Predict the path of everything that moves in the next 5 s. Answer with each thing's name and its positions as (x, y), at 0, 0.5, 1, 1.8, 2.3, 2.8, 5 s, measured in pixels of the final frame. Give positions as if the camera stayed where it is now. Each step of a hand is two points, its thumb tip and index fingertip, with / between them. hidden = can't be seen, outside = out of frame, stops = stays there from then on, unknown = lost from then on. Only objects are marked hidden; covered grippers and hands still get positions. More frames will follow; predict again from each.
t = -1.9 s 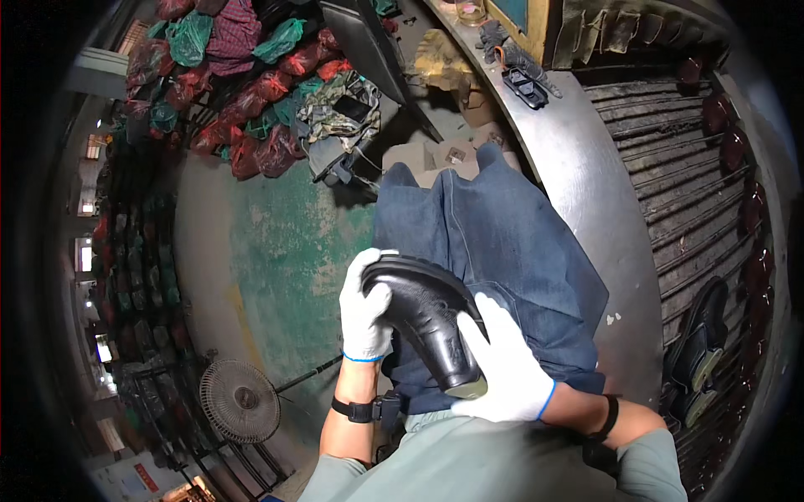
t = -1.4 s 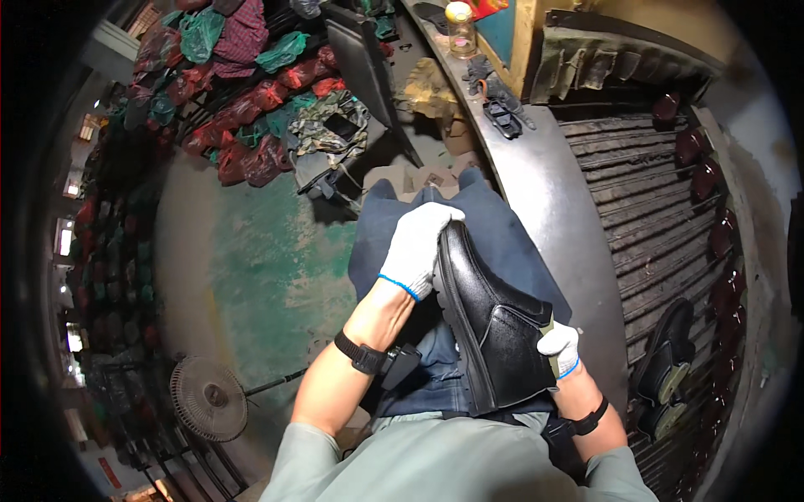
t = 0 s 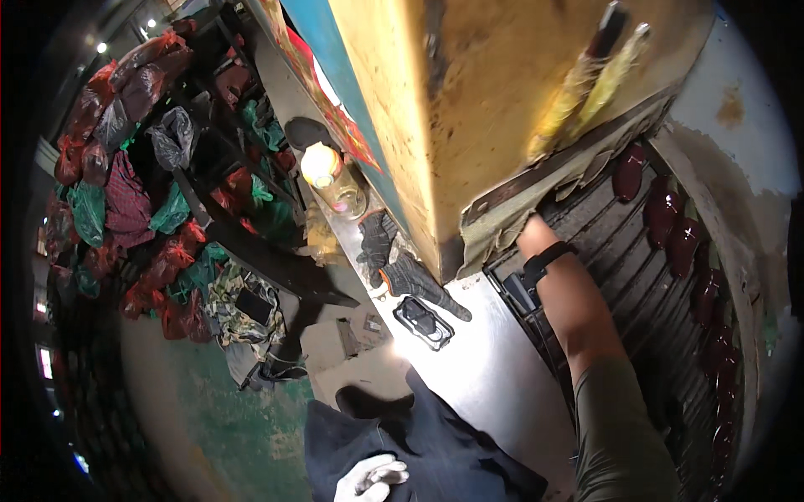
black leather shoe on last: hidden hidden hidden (547, 447) outside outside outside
black rubber sole: hidden (545, 366) outside outside outside outside outside
left hand: (388, 481)/(391, 459) (407, 482)/(447, 429) outside/(373, 471) outside outside outside outside
right hand: (491, 198)/(511, 174) (516, 423)/(515, 387) (521, 198)/(533, 183) (567, 487)/(534, 441) outside outside outside

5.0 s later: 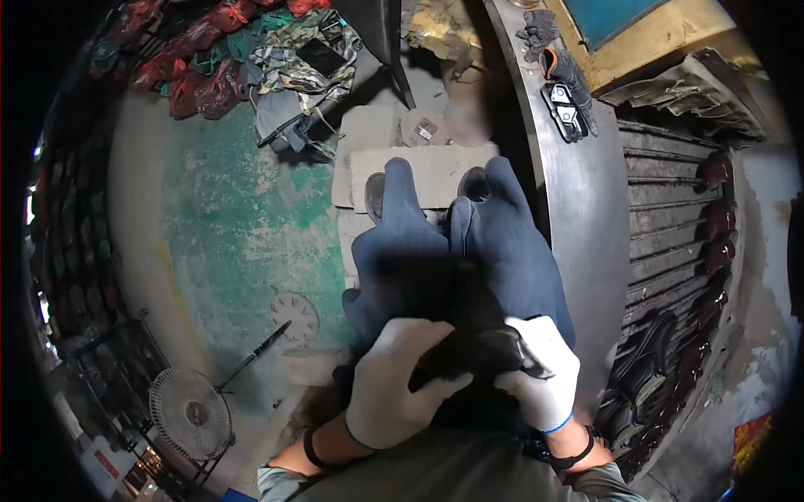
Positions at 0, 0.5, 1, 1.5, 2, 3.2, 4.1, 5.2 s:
black leather shoe on last: (477, 314) (465, 299) (484, 325) (470, 332) (427, 333) (517, 346) hidden (653, 348)
black rubber sole: (471, 354) (470, 410) (444, 354) (448, 351) (470, 312) (505, 380) hidden hidden
left hand: (462, 378)/(439, 325) (486, 430)/(444, 389) (465, 450)/(483, 424) (433, 339)/(473, 313) (396, 306)/(455, 302) (524, 259)/(541, 242) (477, 270)/(473, 246) (644, 297)/(632, 235)
right hand: (488, 380)/(505, 326) (479, 415)/(523, 383) (522, 378)/(480, 360) (498, 432)/(520, 357) (478, 321)/(473, 285) (577, 419)/(574, 342) (633, 81)/(659, 88) (626, 317)/(660, 282)

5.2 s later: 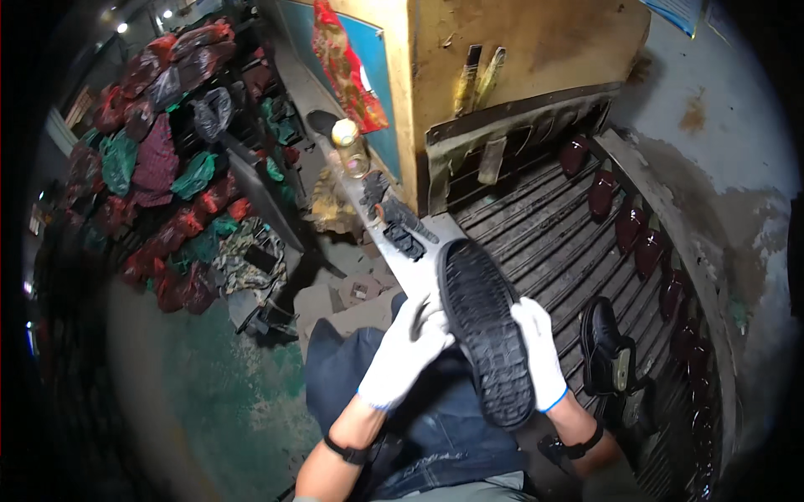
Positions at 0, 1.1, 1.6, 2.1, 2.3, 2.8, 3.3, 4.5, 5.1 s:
black leather shoe on last: hidden (442, 392) (410, 412) (393, 417) (388, 411) (441, 424) (421, 390) (378, 382) (374, 429)
black rubber sole: (486, 333) (343, 409) (327, 387) (331, 378) (333, 375) (391, 418) (462, 481) (383, 424) (388, 487)
left hand: (445, 330)/(438, 299) (295, 389)/(340, 337) (310, 425)/(346, 341) (349, 440)/(343, 351) (356, 438)/(340, 352) (437, 484)/(448, 472) (436, 466)/(445, 447) (380, 428)/(360, 416) (387, 479)/(339, 452)
right hand: (502, 350)/(516, 309) (436, 480)/(458, 400) (415, 475)/(427, 420) (409, 470)/(413, 415) (405, 464)/(405, 409) (411, 408)/(388, 355) outside (397, 423)/(392, 387) (389, 474)/(402, 445)

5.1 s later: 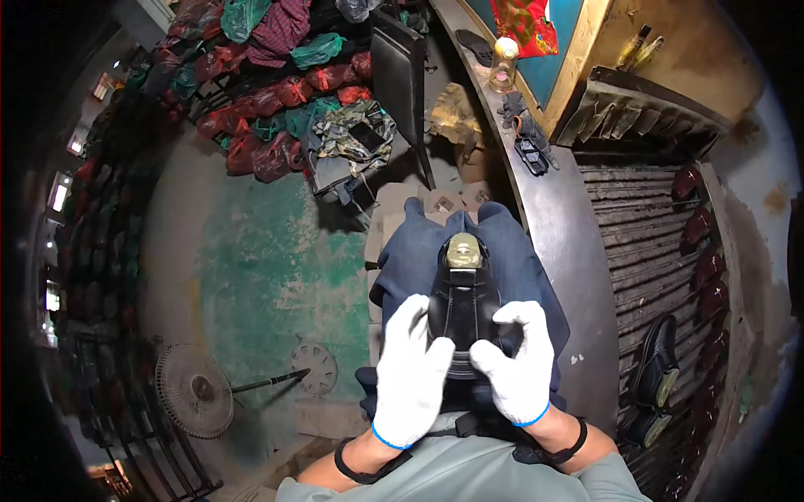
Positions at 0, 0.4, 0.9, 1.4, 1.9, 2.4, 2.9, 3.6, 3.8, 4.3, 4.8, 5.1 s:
black leather shoe on last: (464, 301) (509, 331) (499, 351) (446, 351) (447, 348) (466, 333) (497, 354) (649, 339) stops
black rubber sole: (462, 366) (461, 318) (469, 358) (452, 288) (460, 283) (456, 259) (491, 338) hidden hidden hidden hidden hidden
black rubber sole: hidden hidden hidden hidden hidden hidden hidden hidden hidden hidden (634, 230) (571, 311)
left hand: (467, 355)/(425, 306) (497, 413)/(515, 369) (452, 277)/(456, 262) (444, 331)/(418, 257) (433, 301)/(419, 262) (454, 270)/(447, 247) (509, 245)/(518, 248) (464, 248)/(474, 244) (478, 243)/(484, 236) (482, 237)/(489, 234) (555, 217)/(550, 204) (570, 259)/(562, 244)
right hand: (472, 350)/(501, 318) (552, 333)/(507, 326) (533, 350)/(498, 338) (482, 364)/(503, 273) (497, 285)/(491, 239) (487, 404)/(505, 309) (563, 383)/(533, 318) (640, 275)/(661, 248) (590, 149)/(624, 135) (585, 144)/(593, 137) (634, 240)/(630, 222) (591, 322)/(633, 266)

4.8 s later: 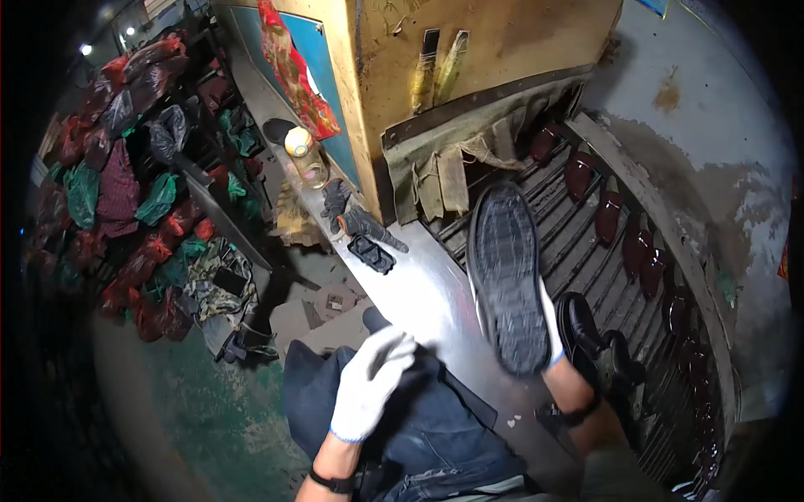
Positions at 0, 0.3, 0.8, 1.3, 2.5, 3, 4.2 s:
black leather shoe on last: hidden (485, 359) (477, 428) (458, 426) (362, 479) (363, 473) (347, 426)
black rubber sole: (509, 279) (457, 436) (366, 469) (330, 460) (299, 443) (325, 433) (368, 458)
left hand: (396, 363)/(392, 332) (432, 396)/(417, 382) (345, 451)/(325, 400) (308, 449)/(309, 382) (292, 487)/(323, 401) outside/(413, 499) (367, 473)/(336, 453)
right hand: (513, 290)/(500, 273) (490, 420)/(513, 350) (546, 436)/(460, 406) (501, 469)/(452, 412) outside/(402, 441) (390, 473)/(365, 399) (386, 474)/(380, 440)

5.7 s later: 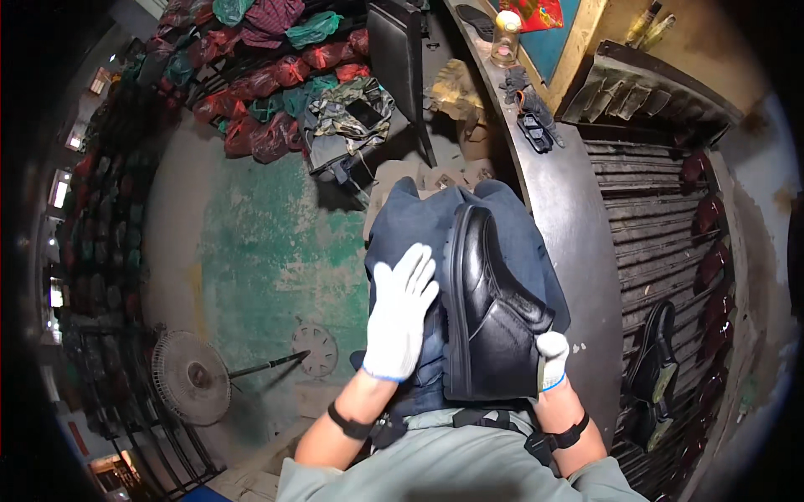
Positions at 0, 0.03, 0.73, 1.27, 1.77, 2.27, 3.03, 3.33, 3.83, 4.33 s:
black leather shoe on last: (499, 314) (496, 312) (427, 316) (462, 312) (574, 303) (660, 309) stops
black rubber sole: (455, 307) (452, 306) (411, 273) (407, 295) (537, 288) hidden hidden hidden hidden hidden
black leather shoe on last: hidden hidden hidden hidden hidden hidden (614, 164) (614, 190) (610, 274) (581, 277)
black rubber sole: hidden hidden hidden hidden hidden hidden (631, 148) (639, 197) (489, 290) (488, 286)
left hand: (398, 275)/(424, 252) (396, 259)/(431, 241) (429, 312)/(421, 254) (403, 220)/(441, 235) (501, 200)/(518, 205) (469, 221)/(477, 226) (490, 212)/(495, 207) (560, 199)/(547, 179) (478, 227)/(481, 217) (476, 212)/(501, 196)
right hand: (535, 341)/(499, 308) (535, 345)/(500, 305) (431, 384)/(451, 275) (500, 388)/(489, 295) (595, 359)/(580, 302) (642, 238)/(666, 211) (624, 146)/(626, 138) (641, 221)/(629, 201) (611, 325)/(625, 262) (601, 343)/(558, 274)

